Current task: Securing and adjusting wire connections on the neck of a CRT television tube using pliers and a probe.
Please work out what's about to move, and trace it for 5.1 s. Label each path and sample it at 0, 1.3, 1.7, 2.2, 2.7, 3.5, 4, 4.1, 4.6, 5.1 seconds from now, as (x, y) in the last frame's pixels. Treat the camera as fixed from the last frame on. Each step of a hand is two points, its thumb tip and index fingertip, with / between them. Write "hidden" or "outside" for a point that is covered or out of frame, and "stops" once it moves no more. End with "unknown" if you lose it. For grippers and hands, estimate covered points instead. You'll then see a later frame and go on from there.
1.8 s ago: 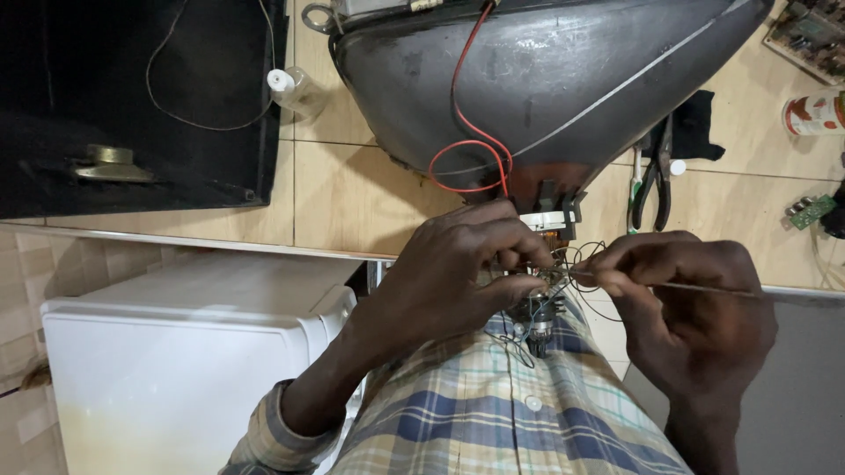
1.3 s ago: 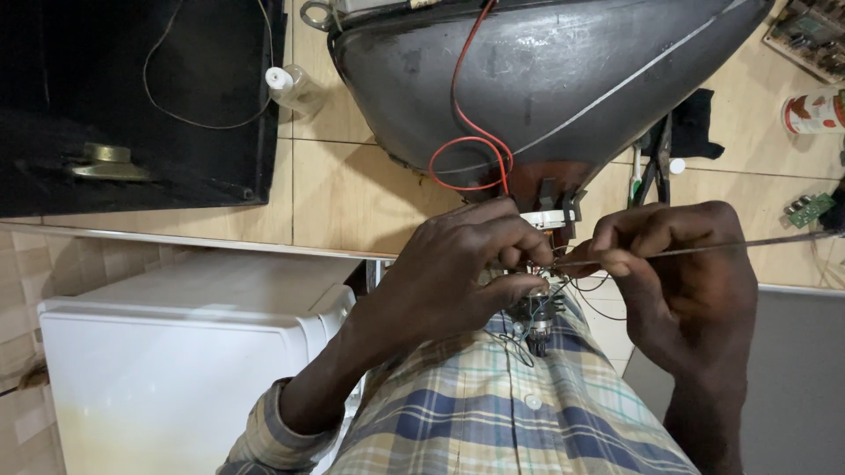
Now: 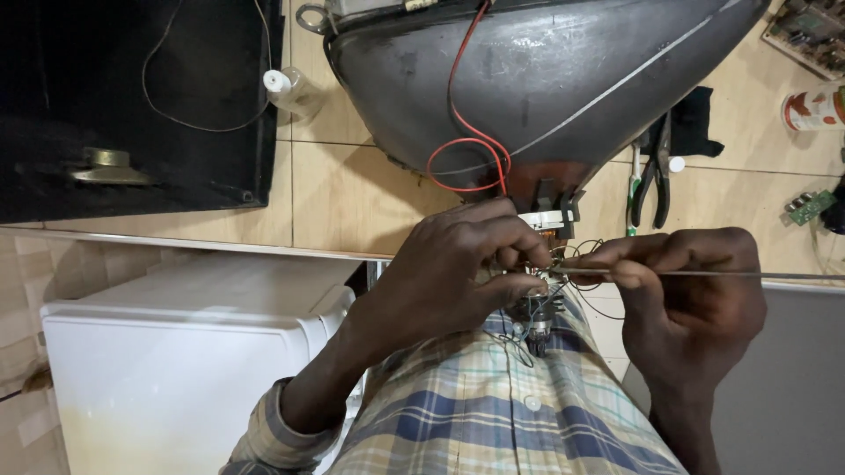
right hand: (626, 252)/(648, 295) (607, 240)/(611, 293) (619, 239)/(637, 282) (617, 242)/(634, 273) (617, 240)/(605, 284) (618, 242)/(603, 287) (615, 244)/(608, 289) (613, 242)/(604, 288) (605, 249)/(595, 285) (619, 242)/(607, 293)

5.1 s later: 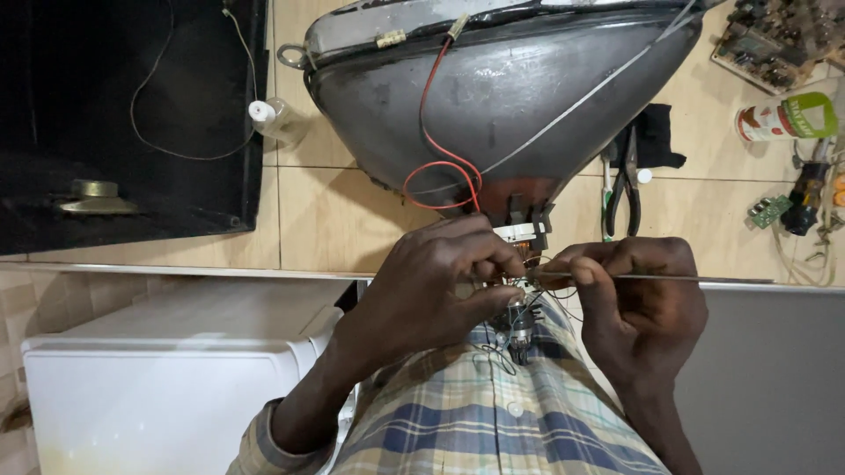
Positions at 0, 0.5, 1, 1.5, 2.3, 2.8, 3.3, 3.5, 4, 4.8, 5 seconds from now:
thin metal probe: (652, 277) (674, 282) (681, 264) (634, 263) (643, 277) (647, 276) (638, 302) (620, 298) (625, 303) (612, 309) (624, 311)
thin black wire: (557, 286) (564, 287) (556, 281) (549, 280) (543, 286) (542, 286) (513, 313) (513, 314) (512, 320) (509, 323) (508, 327)
right hand: (583, 249)/(576, 298) (616, 261)/(633, 275) (611, 264)/(629, 259) (560, 271)/(606, 266) (562, 273)/(603, 271) (564, 272)/(598, 276) (550, 288)/(557, 287) (559, 283)/(550, 280) (544, 285)/(545, 278) (537, 296)/(527, 283) (543, 295)/(535, 286)

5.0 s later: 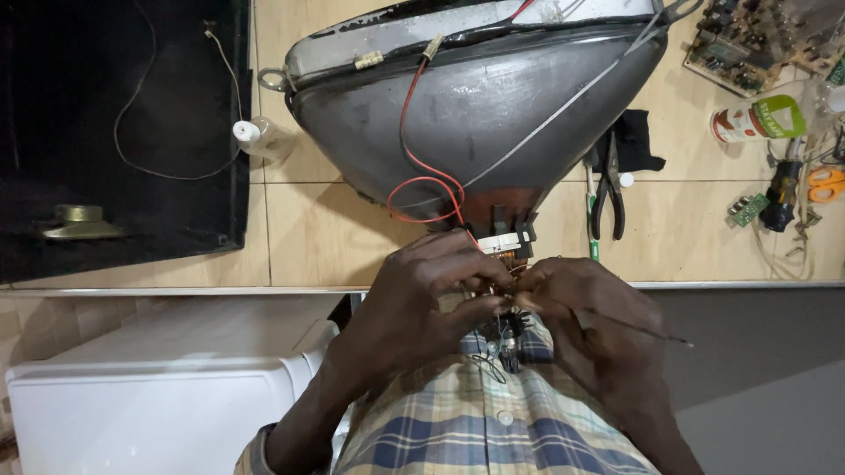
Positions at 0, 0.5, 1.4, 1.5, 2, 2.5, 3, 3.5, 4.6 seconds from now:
thin metal probe: (607, 317) (596, 323) (611, 312) (612, 311) (620, 306) (645, 312) (641, 320) (633, 320) (647, 290)
thin black wire: (496, 336) (495, 353) (493, 360) (493, 360) (502, 329) (546, 275) (549, 271) (548, 270) (553, 279)
left hand: (507, 302)/(507, 289) (497, 305)/(506, 288) (509, 303)/(504, 289) (508, 303)/(504, 290) (508, 303)/(509, 287) (516, 304)/(525, 273) (513, 306)/(519, 276) (514, 308)/(514, 281) (515, 290)/(517, 285)
right hand: (529, 303)/(520, 295) (531, 306)/(520, 305) (529, 300)/(515, 301) (529, 299)/(514, 300) (539, 290)/(532, 299) (548, 289)/(568, 301) (550, 293)/(562, 300) (538, 298)/(555, 297) (566, 277)/(589, 283)

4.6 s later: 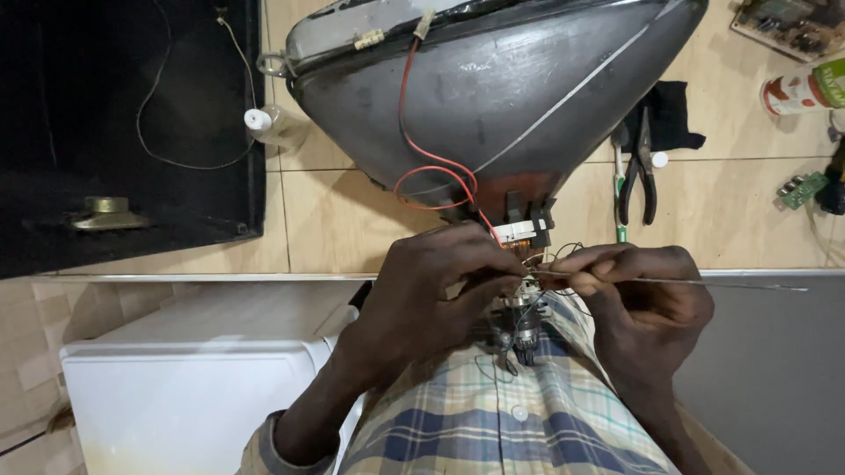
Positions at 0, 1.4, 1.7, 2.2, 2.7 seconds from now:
thin metal probe: (667, 281) (716, 287) (597, 293) (791, 263) outside
thin black wire: (562, 269) (585, 275) (561, 273) (650, 310) (724, 269)
left hand: (521, 281)/(523, 275) (490, 289)/(520, 275) (524, 302)/(522, 282) (506, 274)/(521, 276) (503, 271)/(517, 278)
right hand: (577, 266)/(602, 272) (666, 265)/(649, 262) (551, 304)/(542, 269) (705, 317)/(717, 303) outside/(814, 259)

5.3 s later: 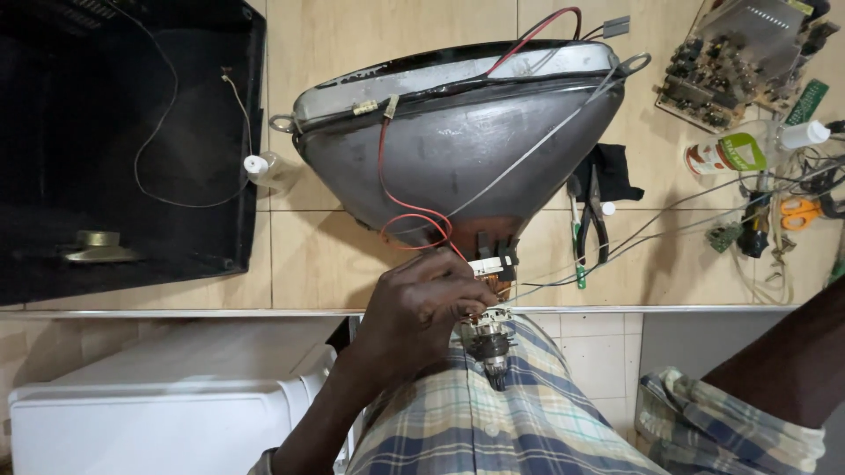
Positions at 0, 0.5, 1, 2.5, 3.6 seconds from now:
thin black wire: hidden hidden (591, 240) (582, 250) (485, 293)
left hand: (492, 303)/(496, 304) (487, 297)/(496, 303) (479, 294)/(495, 302) (455, 309)/(490, 302) (328, 283)/(346, 265)

